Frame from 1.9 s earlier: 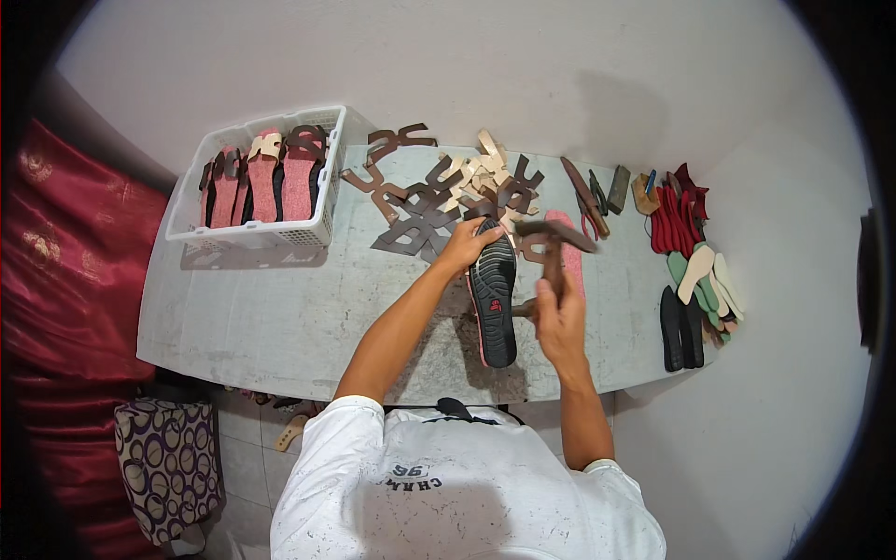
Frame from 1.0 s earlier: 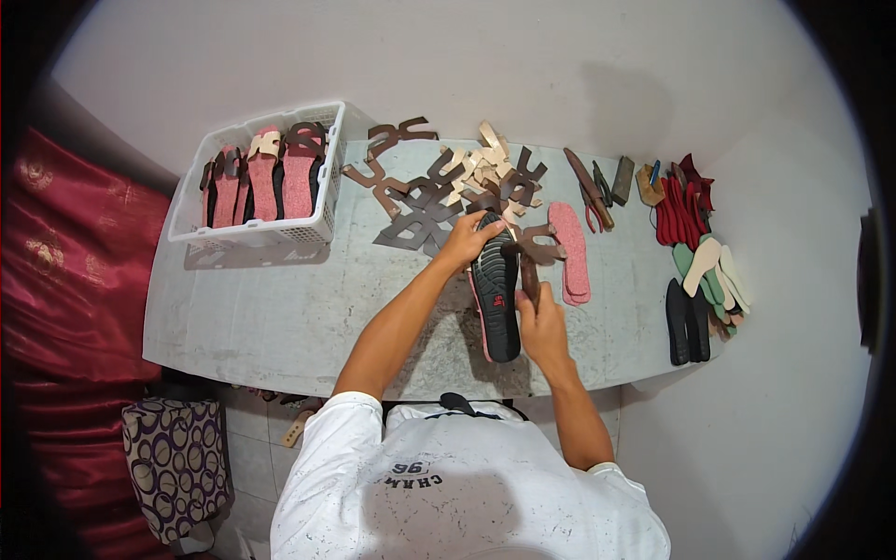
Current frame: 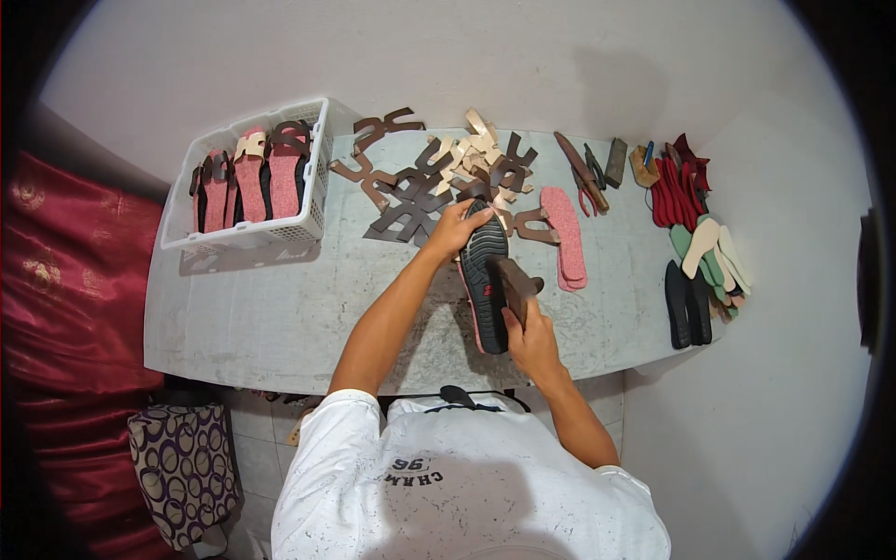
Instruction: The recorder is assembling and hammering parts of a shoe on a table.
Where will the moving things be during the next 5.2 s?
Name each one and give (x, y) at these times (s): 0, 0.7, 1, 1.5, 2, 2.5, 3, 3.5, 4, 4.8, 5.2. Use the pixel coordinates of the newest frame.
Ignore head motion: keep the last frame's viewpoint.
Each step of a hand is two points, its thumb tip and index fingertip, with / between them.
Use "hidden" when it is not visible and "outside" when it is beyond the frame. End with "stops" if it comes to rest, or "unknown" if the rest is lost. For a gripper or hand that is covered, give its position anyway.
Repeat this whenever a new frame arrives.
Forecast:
wooden-handled hammer: (517, 293) (532, 284) (548, 309) (569, 320) (585, 323) (579, 321) (574, 317) (552, 336) (556, 316) (519, 282) (580, 263)
right hand: (508, 310)/(518, 305) (530, 294)/(524, 310) (552, 324)/(540, 318) (564, 335)/(544, 326) (568, 334)/(548, 337) (573, 332)/(553, 338) (573, 330)/(553, 338) (543, 349)/(535, 350) (545, 334)/(549, 338) (516, 296)/(522, 297) (570, 274)/(553, 283)

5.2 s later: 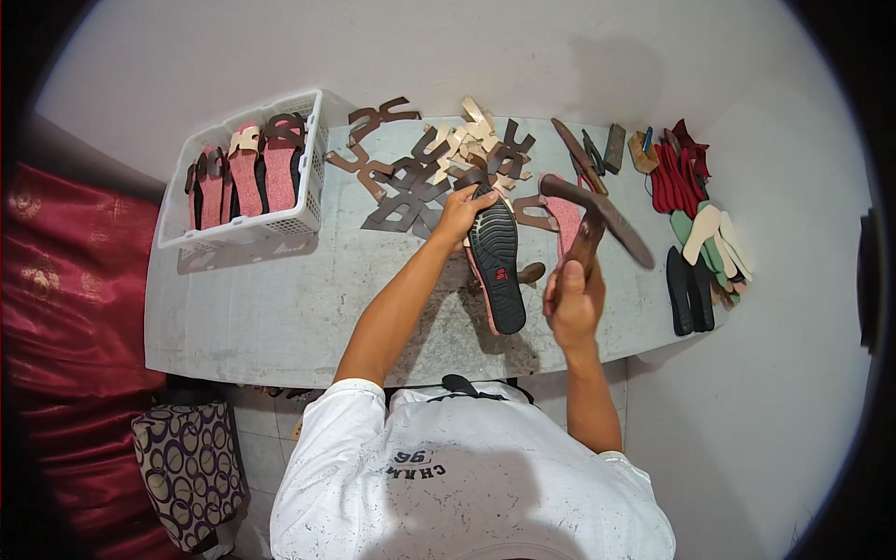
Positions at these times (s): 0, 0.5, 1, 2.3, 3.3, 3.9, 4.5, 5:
wooden-handled hammer: (582, 248) (553, 237) (554, 236) (522, 275) (530, 260) (540, 243) (517, 236) (517, 234)
left hand: (495, 195)/(499, 197) (495, 193)/(497, 195) (495, 195)/(497, 196) (498, 194)/(502, 197) (503, 253)/(499, 229) (504, 249)/(503, 235) stops
right hand: (573, 259)/(556, 268) (537, 254)/(534, 266) (539, 256)/(538, 261) (516, 288)/(526, 287) (520, 277)/(529, 280) (520, 259)/(525, 264) (507, 250)/(519, 255) (509, 247)/(521, 247)

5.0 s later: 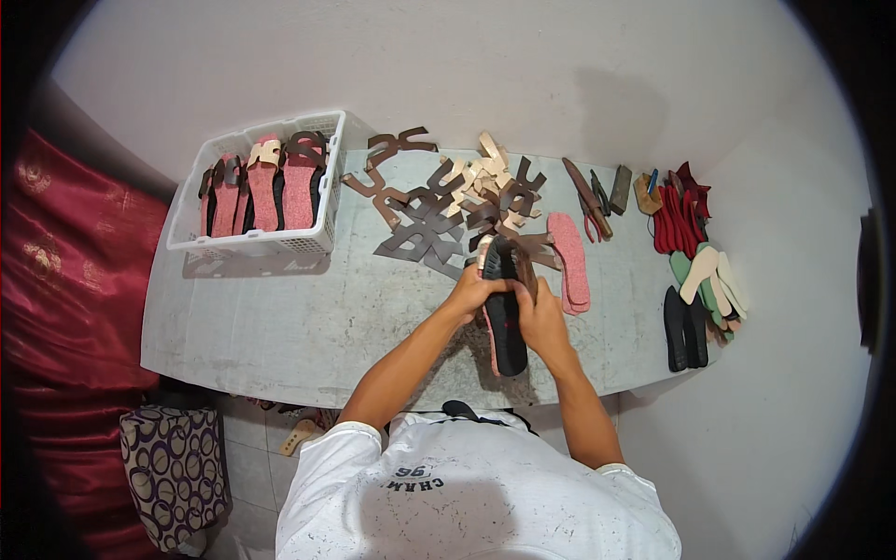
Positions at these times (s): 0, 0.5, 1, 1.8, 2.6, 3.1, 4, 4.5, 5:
pink sandal with black sole and cream strap: (501, 307) (503, 306) (502, 306) (500, 310) (494, 305) (500, 308) (488, 277) stops
wooden-handled hammer: (525, 272) (549, 270) (539, 264) (525, 276) (522, 286) (567, 298) (514, 296) (518, 290) (557, 290)
left hand: (513, 284)/(512, 272) (512, 286)/(512, 274) (510, 287)/(510, 271) (508, 289)/(508, 277) (504, 238)/(507, 245) (506, 243)/(509, 244) (497, 209)/(497, 211) (504, 230)/(504, 213) (500, 234)/(497, 214)
right hand: (518, 284)/(527, 284) (533, 286)/(536, 289) (527, 278)/(533, 283) (520, 294)/(526, 299) (512, 303)/(522, 306) (545, 311)/(547, 297) (507, 306)/(521, 310) (513, 305)/(521, 312) (538, 308)/(541, 316)

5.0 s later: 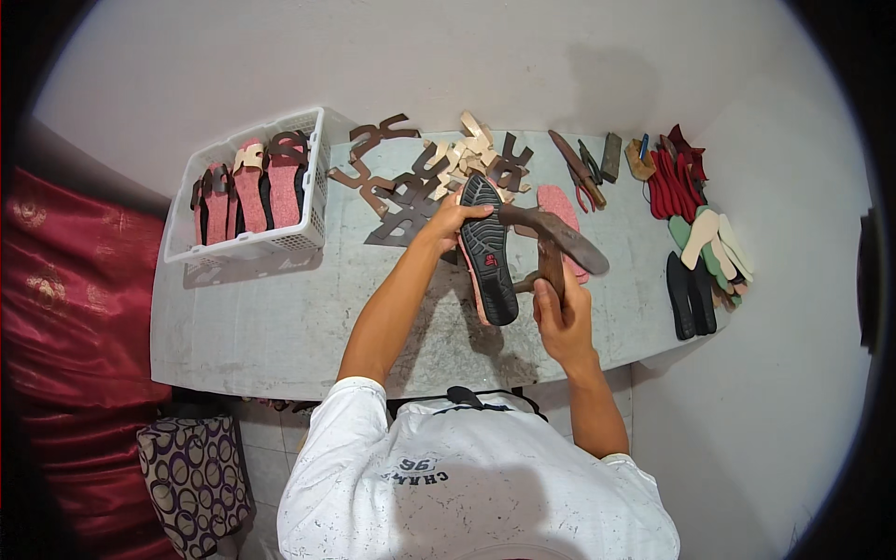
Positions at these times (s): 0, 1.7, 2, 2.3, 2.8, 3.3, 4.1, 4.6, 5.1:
pink sandal with black sole and cream strap: (484, 249) (474, 202) (471, 203) (466, 205) (463, 207) (466, 210) (481, 221) stops
wooden-handled hammer: (550, 262) (540, 289) (530, 275) (519, 293) (532, 288) (560, 276) (539, 250) (515, 253) (513, 249)
left hand: (492, 210)/(488, 190) (476, 164)/(471, 142) (472, 161)/(468, 139) (463, 162)/(458, 142) (458, 166)/(452, 148) (462, 168)/(457, 151) (486, 182)/(481, 160) stops
right hand: (532, 281)/(537, 290) (519, 298)/(527, 297) (523, 298)/(532, 300) (514, 308)/(523, 302) (528, 299)/(536, 293) (540, 288)/(541, 279) (532, 274)/(538, 286) (512, 273)/(521, 279) (510, 268)/(523, 277)

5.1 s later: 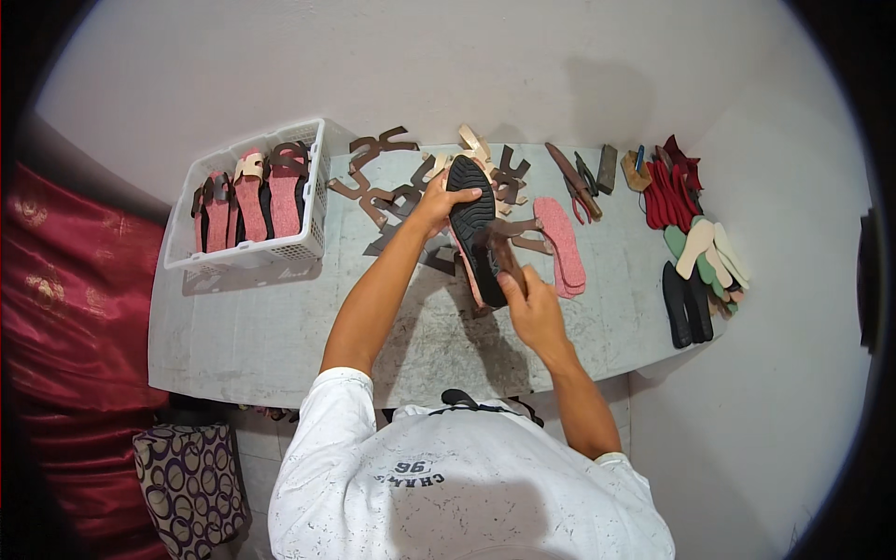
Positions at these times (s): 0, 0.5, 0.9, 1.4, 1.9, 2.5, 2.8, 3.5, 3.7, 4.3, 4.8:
pink sandal with black sole and cream strap: (475, 231) (479, 234) (475, 236) (463, 237) (469, 249) (518, 266) (518, 259) (484, 244) (460, 249) (380, 252) (310, 225)
wooden-handled hammer: (507, 259) (525, 280) (523, 290) (522, 278) (520, 305) (514, 313) stops
left hand: (480, 193)/(476, 170) (480, 194)/(476, 171) (476, 195)/(471, 174) (454, 193)/(449, 173) (469, 206)/(463, 180) (538, 235)/(525, 172) (533, 244)/(530, 176) (465, 301)/(475, 274) (443, 299)/(441, 271) (367, 302)/(356, 271) (305, 274)/(288, 245)
right hand: (504, 278)/(517, 287) (521, 302)/(536, 310) (523, 306)/(527, 307) (523, 294)/(533, 289) (514, 296)/(523, 289) (537, 225)/(527, 192) (535, 228)/(527, 197) (522, 219)/(524, 191) (506, 224)/(502, 204) (417, 203)/(406, 197) (333, 181)/(329, 174)

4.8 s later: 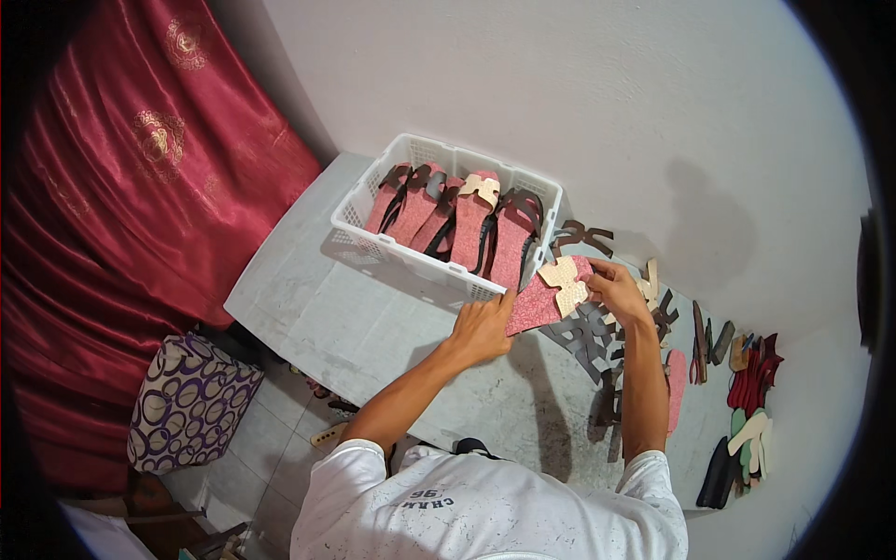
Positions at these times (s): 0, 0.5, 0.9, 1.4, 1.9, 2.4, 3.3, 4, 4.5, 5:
pink sandal with black sole and cream strap: (546, 298) (534, 230) (520, 232) (520, 239) (517, 243) (515, 234) stops
pink insole: (676, 386) (676, 386) (676, 386) (676, 386) (676, 386) (676, 386) (669, 390) (659, 383) (682, 334) (599, 338)
pink insole: (676, 439) (676, 439) (676, 439) (676, 439) (676, 439) (676, 439) (676, 439) (683, 397) (715, 403) (677, 390)
left hand: (510, 333)/(509, 299) (513, 269)/(506, 244) (508, 265)/(499, 250) (504, 271)/(499, 252) (504, 272)/(496, 251) (501, 262)/(501, 238) (678, 401)/(678, 396) (663, 406)/(653, 389) (695, 353)/(693, 352) (632, 332)/(630, 326)
right hand: (585, 274)/(576, 260) (564, 191)/(561, 181) (535, 189)/(530, 180) (533, 200)/(528, 192) (535, 203)/(538, 196) (576, 265)/(580, 257) (666, 420)/(665, 418) (649, 419)/(665, 411) (678, 395)/(691, 380) (646, 389)/(655, 381)

